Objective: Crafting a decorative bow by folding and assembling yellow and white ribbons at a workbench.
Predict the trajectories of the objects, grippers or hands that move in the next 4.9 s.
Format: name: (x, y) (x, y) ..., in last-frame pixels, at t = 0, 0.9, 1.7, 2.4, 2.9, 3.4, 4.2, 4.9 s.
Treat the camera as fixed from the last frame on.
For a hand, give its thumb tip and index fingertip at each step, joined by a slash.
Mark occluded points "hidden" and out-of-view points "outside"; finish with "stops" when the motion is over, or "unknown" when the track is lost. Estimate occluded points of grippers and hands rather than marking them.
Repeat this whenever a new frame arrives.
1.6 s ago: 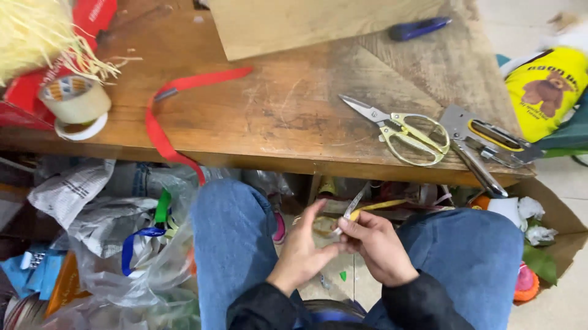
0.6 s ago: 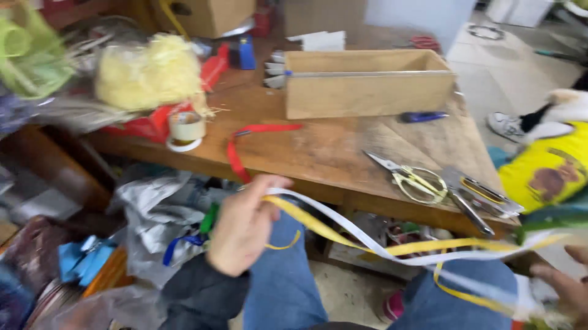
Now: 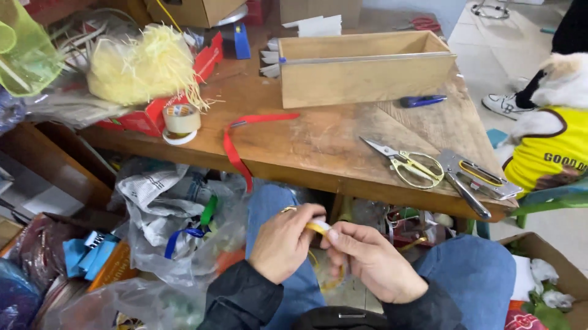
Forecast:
yellow and white ribbons: (319, 226) (323, 285) (361, 243) (358, 222) (355, 229) (342, 244) (333, 238) (335, 239)
left hand: (313, 227)/(321, 213) (267, 213)/(274, 205) (242, 206)/(240, 202) (356, 237)/(356, 230) (354, 239)/(355, 230) (341, 247)/(341, 242) (340, 247)/(340, 239) (342, 248)/(339, 250)
right hand: (331, 232)/(325, 247) (363, 309)/(365, 313) (415, 251)/(413, 238) (378, 242)/(374, 236) (371, 249)/(374, 249) (355, 267)/(356, 268) (345, 272)/(346, 270) (345, 274)/(347, 272)

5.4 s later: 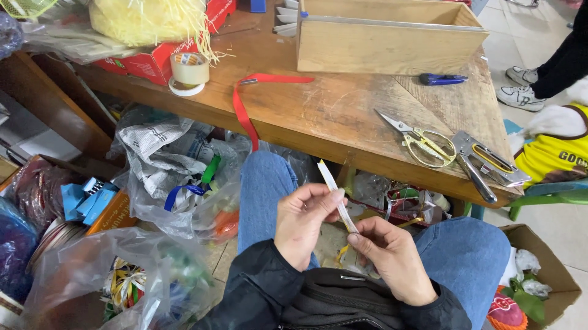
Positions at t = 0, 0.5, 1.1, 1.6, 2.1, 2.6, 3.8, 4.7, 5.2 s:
yellow and white ribbons: (340, 204) (335, 189) (319, 184) (370, 175) (371, 182) (369, 180) (352, 171) (346, 178) (345, 179)
left hand: (341, 194)/(337, 196) (320, 157)/(320, 161) (291, 142)/(288, 146) (308, 176)/(307, 182) (346, 195)/(351, 174) (333, 186)/(337, 175) (345, 189)/(348, 180) (343, 185)/(348, 178) (345, 194)/(346, 188)
right hand: (350, 238)/(353, 237) (353, 238)/(342, 230) (355, 231)/(348, 234) (392, 190)/(384, 191) (395, 189)/(388, 195) (399, 188)/(388, 191) (359, 187)/(352, 179) (349, 198)/(340, 191) (351, 198)/(345, 194)

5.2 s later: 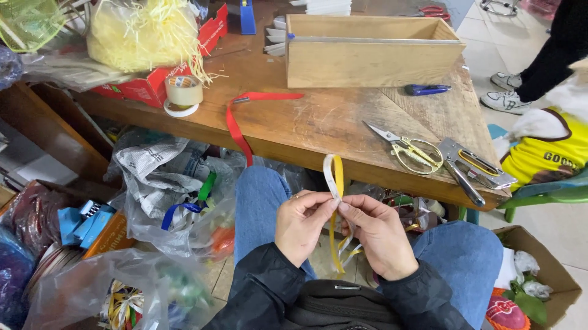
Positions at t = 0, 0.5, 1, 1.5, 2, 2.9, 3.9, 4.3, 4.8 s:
yellow and white ribbons: (335, 188) (335, 188) (339, 193) (341, 198) (341, 200) (341, 201) (338, 195) (338, 203) (338, 208)
left hand: (336, 203)/(337, 197) (335, 200)/(338, 196) (339, 203)/(342, 199) (340, 210)/(342, 202) (340, 210)/(340, 199) (340, 214)/(340, 203) (334, 208)/(338, 205) (334, 215)/(335, 207) (335, 218)/(337, 210)
right hand: (342, 207)/(336, 202) (346, 207)/(341, 202) (344, 207)/(342, 208) (345, 206)/(344, 208) (345, 208)/(345, 210) (346, 209)/(345, 213) (345, 215)/(340, 210) (352, 219)/(338, 211) (345, 215)/(338, 215)

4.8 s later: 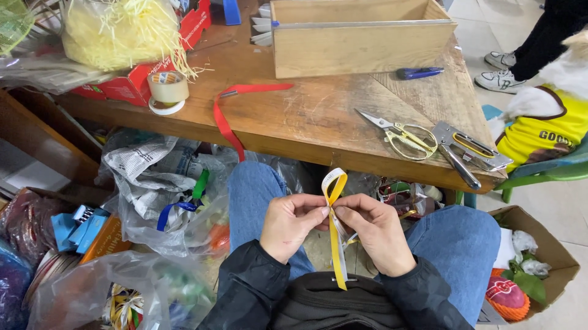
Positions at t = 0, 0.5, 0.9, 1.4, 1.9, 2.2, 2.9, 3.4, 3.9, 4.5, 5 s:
yellow and white ribbons: (332, 202) (330, 204) (331, 206) (334, 202) (336, 204) (338, 205) (350, 191) (344, 192) (354, 191) (386, 154) outside
left hand: (329, 212)/(330, 203) (331, 210)/(327, 208) (333, 214)/(335, 201) (333, 217)/(337, 202) (333, 220)/(338, 205) (333, 221)/(339, 205) (341, 216)/(341, 209) (333, 221)/(338, 212) (323, 204)/(340, 209) (327, 239)/(333, 223) (322, 200)/(324, 179)
right hand: (339, 209)/(332, 208) (337, 210)/(332, 209) (334, 209)/(332, 205) (334, 213)/(330, 209) (334, 215)/(333, 212) (332, 215)/(334, 216) (337, 206)/(339, 209) (334, 209)/(333, 208) (358, 185)/(358, 187) (406, 137)/(405, 134) outside

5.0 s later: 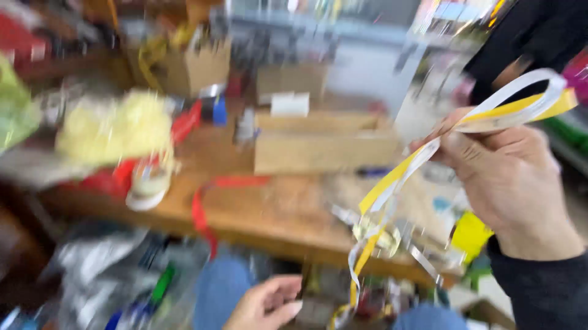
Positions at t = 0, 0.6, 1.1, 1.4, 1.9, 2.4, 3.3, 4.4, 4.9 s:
yellow and white ribbons: (432, 145) (360, 163) (336, 194) (338, 194) (370, 191) (408, 196) (335, 193) (350, 192) (357, 204)
left hand: (298, 307)/(299, 282) (317, 288)/(323, 264) (323, 271)/(317, 266) (321, 287)/(323, 281) (305, 311)/(311, 310) (290, 237)/(301, 216) (327, 276)/(319, 261) (318, 290)/(321, 273) (310, 289)/(319, 286)
right hand: (448, 138)/(440, 131) (361, 157)/(354, 161) (334, 192)/(329, 194) (335, 197)/(329, 200) (410, 121)/(406, 133) (457, 90)/(445, 96) (334, 182)/(332, 182) (350, 185)/(346, 182) (354, 201)/(350, 199)

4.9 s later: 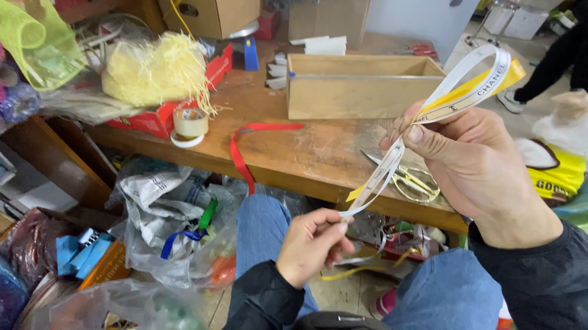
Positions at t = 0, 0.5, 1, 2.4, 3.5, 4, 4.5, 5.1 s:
yellow and white ribbons: (404, 142) (369, 244) (356, 251) (374, 245) (345, 253) (343, 259) (341, 257) (346, 249)
left hand: (344, 226)/(353, 225) (349, 238)/(353, 230) (345, 246)/(345, 231) (315, 237)/(316, 220) (340, 256)/(343, 231) (341, 259)/(343, 233) (330, 249)/(333, 225) (323, 244)/(332, 219)
right hand: (408, 132)/(402, 131) (371, 237)/(371, 241) (357, 246)/(350, 244) (373, 234)/(368, 234) (342, 248)/(336, 247) (337, 254)/(329, 248) (335, 258)/(335, 239) (344, 256)/(341, 251)

